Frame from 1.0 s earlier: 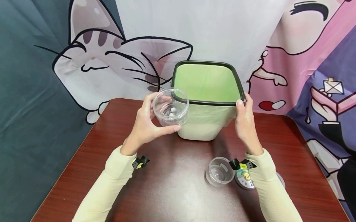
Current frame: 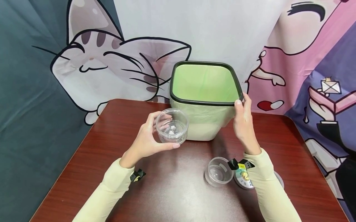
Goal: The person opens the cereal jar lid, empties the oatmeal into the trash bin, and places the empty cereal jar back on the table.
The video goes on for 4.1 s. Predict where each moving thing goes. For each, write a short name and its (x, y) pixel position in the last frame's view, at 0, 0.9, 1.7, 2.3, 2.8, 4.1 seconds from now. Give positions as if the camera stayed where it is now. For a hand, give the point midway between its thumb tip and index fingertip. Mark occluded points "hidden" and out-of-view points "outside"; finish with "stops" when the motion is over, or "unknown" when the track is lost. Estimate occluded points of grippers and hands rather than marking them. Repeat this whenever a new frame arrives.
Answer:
clear plastic cereal jar: (172, 126) (173, 135) (176, 141) (179, 148) (178, 152) (183, 168)
left hand: (170, 130) (172, 138) (174, 144) (176, 151) (176, 154) (182, 167)

